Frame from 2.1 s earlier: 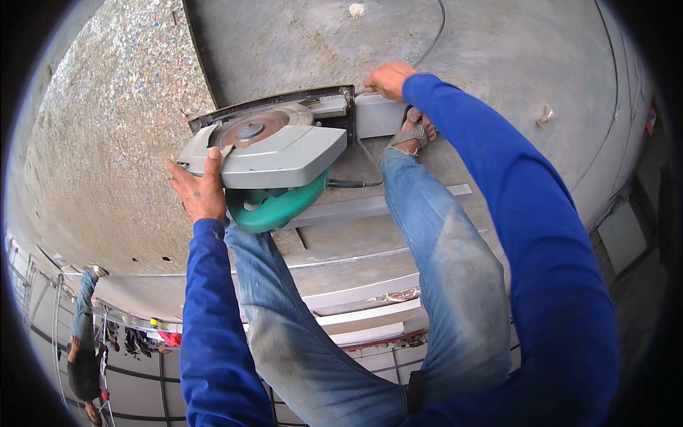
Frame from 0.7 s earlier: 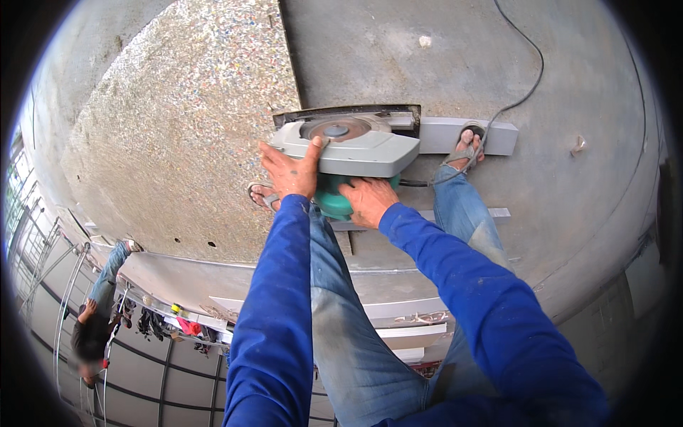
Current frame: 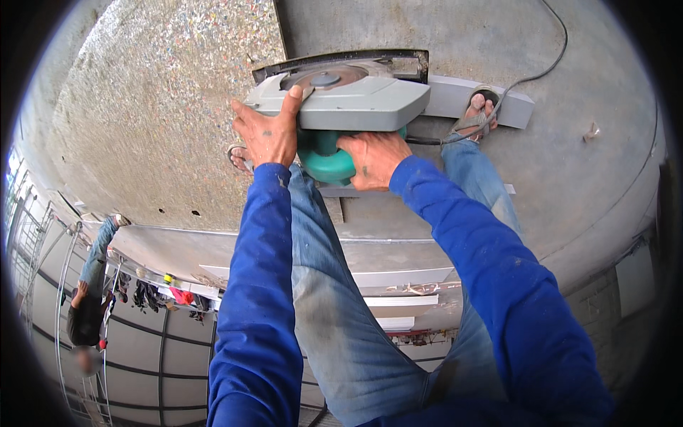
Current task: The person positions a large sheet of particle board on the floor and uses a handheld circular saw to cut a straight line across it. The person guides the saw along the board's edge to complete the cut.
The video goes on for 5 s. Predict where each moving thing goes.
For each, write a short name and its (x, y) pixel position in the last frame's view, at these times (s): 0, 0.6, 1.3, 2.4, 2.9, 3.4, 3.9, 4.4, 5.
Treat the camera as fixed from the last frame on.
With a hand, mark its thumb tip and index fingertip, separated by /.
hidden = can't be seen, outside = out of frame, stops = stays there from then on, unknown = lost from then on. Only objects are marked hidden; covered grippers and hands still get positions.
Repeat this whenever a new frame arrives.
left hand: (297, 91)/(231, 105) (303, 98)/(231, 109) (305, 98)/(233, 113) (311, 95)/(238, 107) (309, 97)/(233, 107) (308, 98)/(231, 105) (312, 95)/(234, 106) (315, 97)/(235, 106) (320, 95)/(237, 107)
right hand: (359, 170)/(349, 150) (361, 177)/(337, 158) (363, 176)/(343, 158) (360, 176)/(341, 156) (358, 178)/(338, 160) (358, 174)/(339, 161) (361, 172)/(343, 159) (360, 174)/(342, 161) (364, 173)/(349, 162)

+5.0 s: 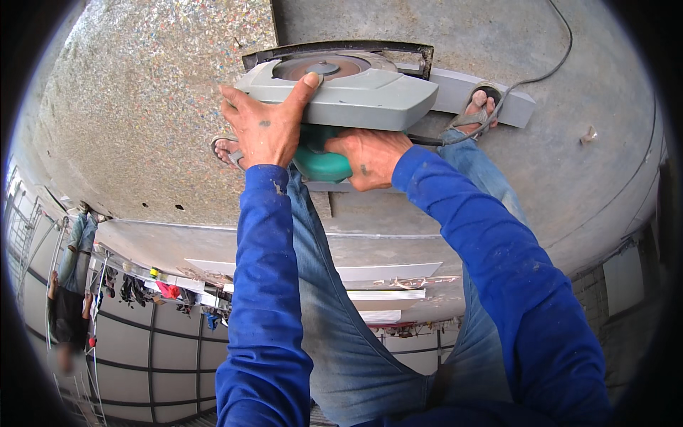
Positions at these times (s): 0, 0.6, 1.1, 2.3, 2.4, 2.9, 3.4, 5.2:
grey and teal circular saw: (334, 100) (331, 101) (328, 101) (327, 99) (326, 99) (322, 100) (319, 101) (308, 101)
left hand: (315, 82)/(221, 94) (250, 126)/(221, 123) (275, 127)/(271, 134) (274, 128)/(271, 134) (272, 128)/(271, 135) (268, 128)/(266, 137) (264, 128)/(262, 136) (256, 127)/(254, 134)
right hand: (358, 169)/(342, 156) (359, 169)/(342, 157) (360, 171)/(344, 155) (358, 173)/(342, 155) (356, 175)/(340, 155) (350, 173)/(336, 156) (346, 171)/(332, 156) (332, 173)/(316, 155)

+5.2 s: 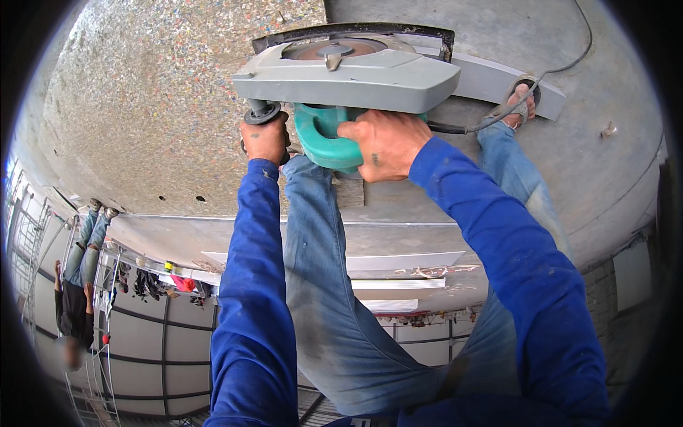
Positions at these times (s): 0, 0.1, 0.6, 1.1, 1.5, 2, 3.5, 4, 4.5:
grey and teal circular saw: (343, 83) (340, 83) (334, 82) (331, 83) (330, 86) (326, 87) (309, 92) (304, 93) (297, 92)
left hand: (284, 112)/(281, 119) (281, 113)/(279, 120) (279, 114)/(276, 119) (274, 115)/(273, 120) (274, 116)/(271, 122) (272, 118)/(268, 124) (257, 121)/(255, 123) (255, 121)/(251, 121) (248, 122)/(246, 126)
right hand: (372, 159)/(354, 141) (371, 160)/(353, 142) (368, 160)/(349, 142) (361, 160)/(345, 142) (358, 161)/(342, 143) (354, 164)/(337, 143) (335, 166)/(321, 148) (328, 165)/(317, 149) (323, 166)/(311, 149)

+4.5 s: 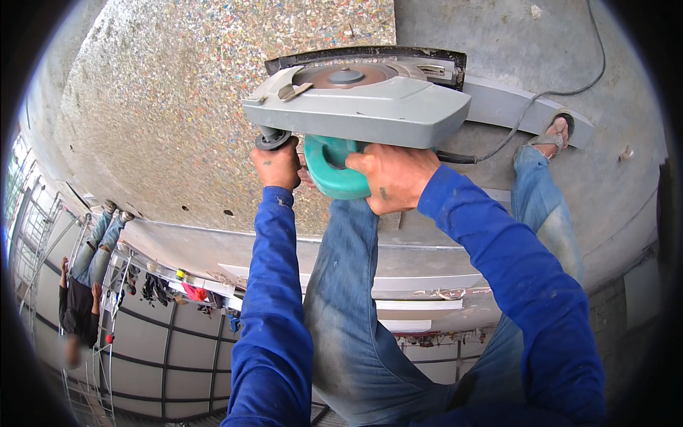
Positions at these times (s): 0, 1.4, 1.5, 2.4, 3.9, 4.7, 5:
grey and teal circular saw: (352, 112) (339, 114) (337, 114) (316, 114) (266, 117) (263, 114) (264, 120)
left hand: (295, 138)/(292, 141) (284, 136)/(280, 140) (282, 136)/(277, 138) (264, 138)/(262, 141) (226, 141)/(226, 142) stops
right hand: (380, 189)/(368, 171) (365, 189)/(352, 170) (361, 190)/(349, 171) (339, 188)/(325, 170) (279, 190)/(268, 171) (278, 185)/(264, 170) (278, 187)/(263, 171)

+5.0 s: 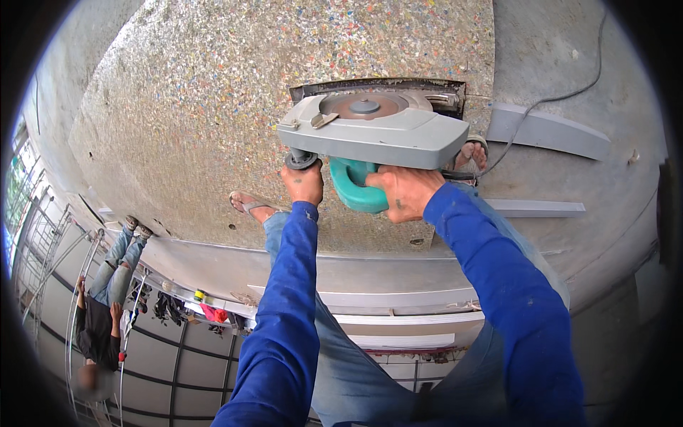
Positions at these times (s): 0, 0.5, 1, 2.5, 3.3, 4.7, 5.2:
grey and teal circular saw: (369, 135) (350, 131) (334, 131) (281, 140) (266, 143) (232, 153) (227, 149)
left hand: (315, 156)/(312, 157) (300, 156)/(299, 159) (289, 159)/(287, 161) (244, 165)/(245, 168) (235, 166)/(234, 166) (206, 170)/(206, 174) (207, 169)/(206, 171)
right hand: (398, 200)/(380, 184) (378, 200)/(361, 184) (361, 200)/(343, 184) (297, 202)/(283, 188) (280, 203)/(266, 188) (239, 206)/(232, 194) (236, 204)/(229, 193)

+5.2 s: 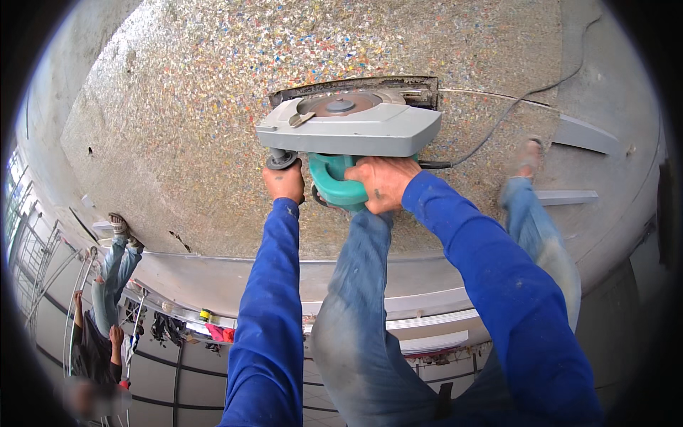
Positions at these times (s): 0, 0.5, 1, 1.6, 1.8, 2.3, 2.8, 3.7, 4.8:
grey and teal circular saw: (346, 131) (347, 133) (334, 136) (309, 137) (302, 139) (284, 142) (268, 143) (245, 148) (241, 148)
left hand: (296, 157)/(293, 160) (295, 158)/(293, 163) (285, 162)/(283, 163) (265, 163)/(263, 167) (260, 165)/(258, 168) (246, 168)/(244, 169) (233, 169)/(232, 170) (216, 171)/(215, 171) (213, 172)/(213, 176)

